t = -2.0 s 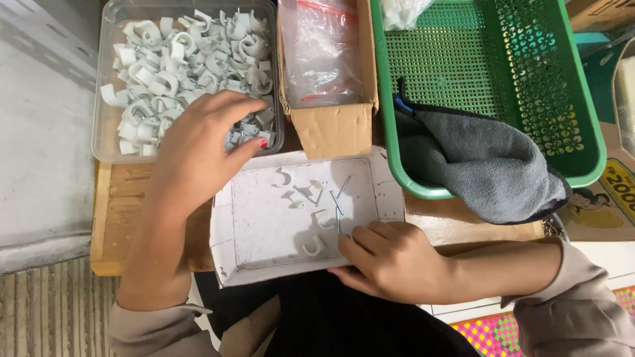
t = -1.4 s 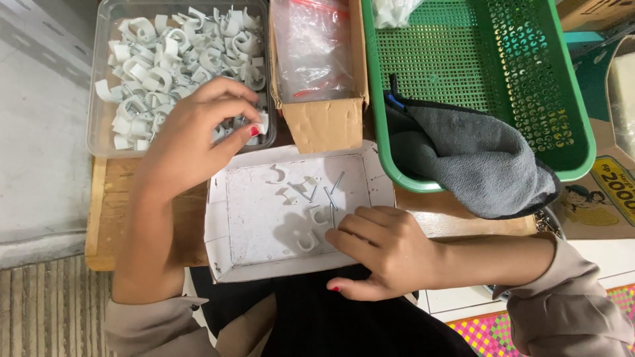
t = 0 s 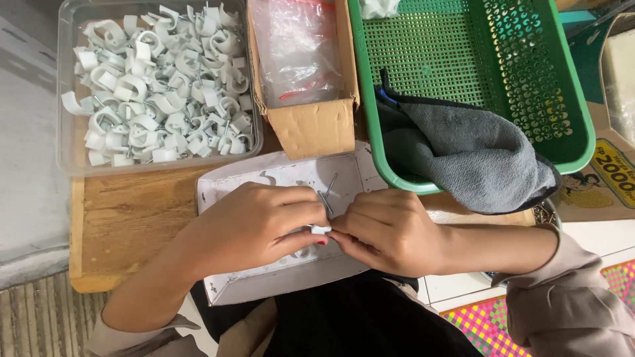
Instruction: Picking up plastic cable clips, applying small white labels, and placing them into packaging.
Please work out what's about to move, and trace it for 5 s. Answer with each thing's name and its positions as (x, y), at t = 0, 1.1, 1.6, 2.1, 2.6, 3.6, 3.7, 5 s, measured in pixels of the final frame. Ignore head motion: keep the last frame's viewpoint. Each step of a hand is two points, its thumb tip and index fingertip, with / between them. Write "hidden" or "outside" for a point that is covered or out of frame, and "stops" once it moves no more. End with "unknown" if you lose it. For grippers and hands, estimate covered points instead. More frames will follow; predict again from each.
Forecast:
white plastic cable clip: (319, 229) (328, 242) (357, 339) outside (454, 265) (448, 238) (441, 239) (452, 241)
left hand: (323, 237)/(313, 227) (320, 242)/(318, 237) outside outside (442, 271)/(458, 257) (448, 264)/(449, 226) (442, 262)/(442, 226) (462, 280)/(450, 238)
right hand: (332, 233)/(338, 228) (341, 252)/(342, 237) (377, 318)/(390, 293) outside (451, 268)/(454, 263) (439, 238)/(444, 243) (439, 239)/(441, 248) (446, 246)/(449, 246)

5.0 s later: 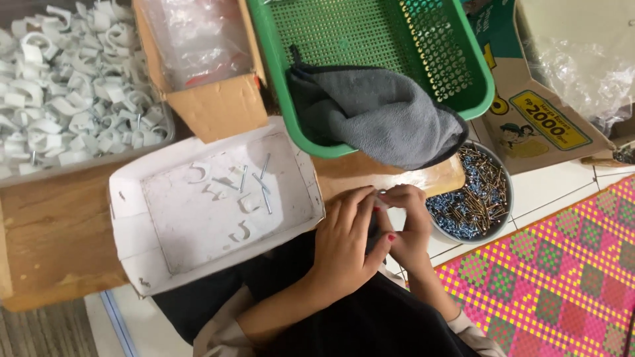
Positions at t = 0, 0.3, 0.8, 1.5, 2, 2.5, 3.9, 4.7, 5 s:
white plastic cable clip: (381, 198) (385, 259) (244, 267) (229, 244) (225, 203) hidden hidden hidden hidden
small bunch of loose white clips and nails: (234, 193) (234, 193) (234, 193) (234, 193) (234, 193) (232, 219) hidden (298, 211) (293, 211)
left hand: (389, 232)/(377, 195) (380, 276)/(377, 250) (246, 282)/(248, 251) (227, 250)/(235, 241) (221, 221)/(232, 206) (178, 164)/(194, 153) (190, 171)/(200, 163) (189, 183)/(201, 172) (131, 195)/(149, 193)
right hand: (380, 206)/(382, 205) (395, 261)/(403, 251) (261, 270)/(266, 261) (253, 243)/(266, 227) (271, 196)/(269, 195) (231, 227)/(194, 178) (273, 232)/(278, 231) (297, 184)/(277, 199) (290, 186)/(273, 200)

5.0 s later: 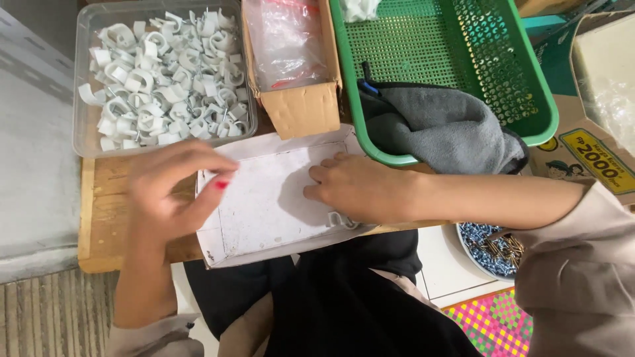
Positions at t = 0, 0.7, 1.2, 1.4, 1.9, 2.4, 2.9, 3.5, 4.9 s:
grey and blue microfiber cloth: (442, 127) (442, 127) (442, 127) (437, 135) (565, 143) (400, 173) (400, 158) (397, 156) (395, 155)
white plastic cable clip: hidden (334, 231) (315, 236) (315, 239) (325, 227) hidden hidden hidden hidden
small bunch of loose white clips and nails: (340, 215) (348, 218) (356, 220) (356, 220) (356, 220) hidden hidden hidden hidden
left hand: (222, 174)/(237, 175) (337, 239)/(331, 223) (316, 247)/(324, 247) (315, 251)/(325, 250) (319, 245)/(332, 236) (328, 229)/(331, 227) (356, 218)/(370, 223) (346, 204)/(361, 215) (344, 203)/(353, 204)
right hand: (344, 190)/(326, 201) (352, 233)/(352, 212) (530, 184)/(553, 168) (490, 184)/(488, 182) (628, 192)/outside (328, 245)/(314, 176) (381, 214)/(340, 220) (375, 203)/(346, 209) (355, 202)/(322, 196)

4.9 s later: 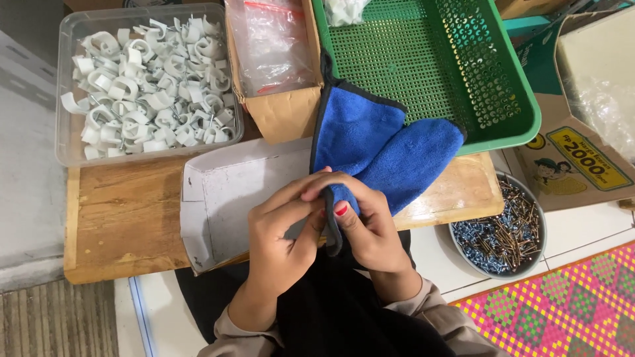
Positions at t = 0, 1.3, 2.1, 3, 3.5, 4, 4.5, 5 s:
white plastic cable clip: hidden hidden hidden hidden hidden (340, 205) (304, 206) (308, 205)
left hand: (328, 203)/(337, 203) (334, 210)/(335, 224) (333, 213)/(336, 205) (340, 216)/(338, 227) (339, 213)/(333, 221) (337, 213)/(340, 208) (303, 215)/(306, 210) (311, 218)/(308, 214)
right hand: (336, 201)/(305, 197) (358, 198)/(338, 222) (357, 199)/(317, 203) (366, 199)/(344, 231) (361, 194)/(333, 220) (367, 178)/(311, 171) (375, 177)/(318, 165) (358, 187)/(310, 182)

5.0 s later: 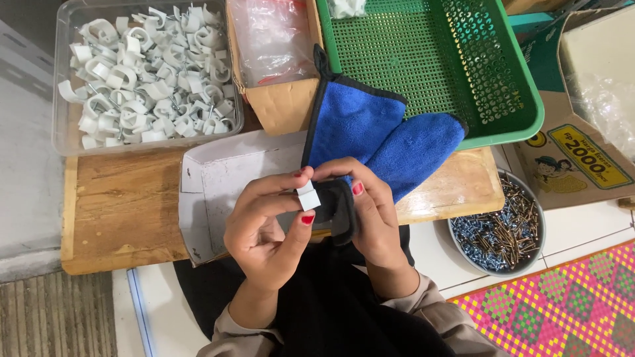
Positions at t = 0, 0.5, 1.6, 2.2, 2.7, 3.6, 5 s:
white plastic cable clip: (308, 195) (327, 202) hidden hidden (339, 182) hidden hidden
left hand: (310, 209)/(307, 204) (324, 216)/(322, 215) (340, 184)/(332, 183) (337, 187)/(342, 187) (331, 199)/(338, 158) (352, 192)/(357, 175) (344, 197)/(347, 202)
right hand: (358, 177)/(309, 172) (380, 169)/(358, 160) (347, 200)/(343, 194) (346, 196)/(353, 205) (346, 193)/(347, 198) (367, 184)/(357, 196) (364, 194)/(367, 211)

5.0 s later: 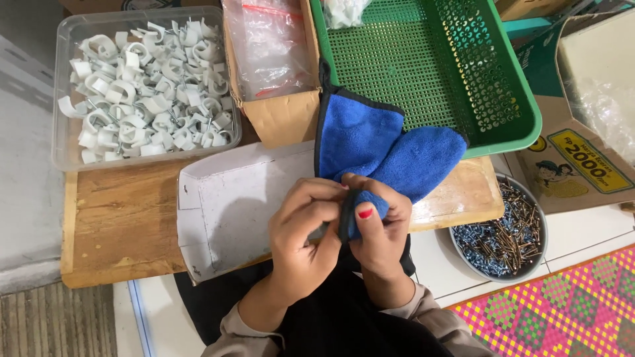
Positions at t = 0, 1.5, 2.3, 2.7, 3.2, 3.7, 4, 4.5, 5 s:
white plastic cable clip: hidden (325, 218) (331, 220) (323, 216) (323, 226) (323, 236) (319, 222) (347, 245) (341, 238)
left hand: (344, 208)/(348, 213) (329, 235)/(315, 224) (332, 230)/(339, 200) (329, 228)/(322, 185) (316, 224)/(300, 184) (320, 245)/(281, 181) (319, 227)/(314, 198) (325, 233)/(322, 191) (324, 229)/(327, 201)
right hand: (364, 206)/(368, 221) (429, 178)/(400, 182) (387, 198)/(354, 205) (370, 203)/(349, 194) (324, 221)/(312, 190) (334, 216)/(324, 221) (332, 206)/(319, 207) (355, 227)/(340, 234) (353, 223)/(332, 226)

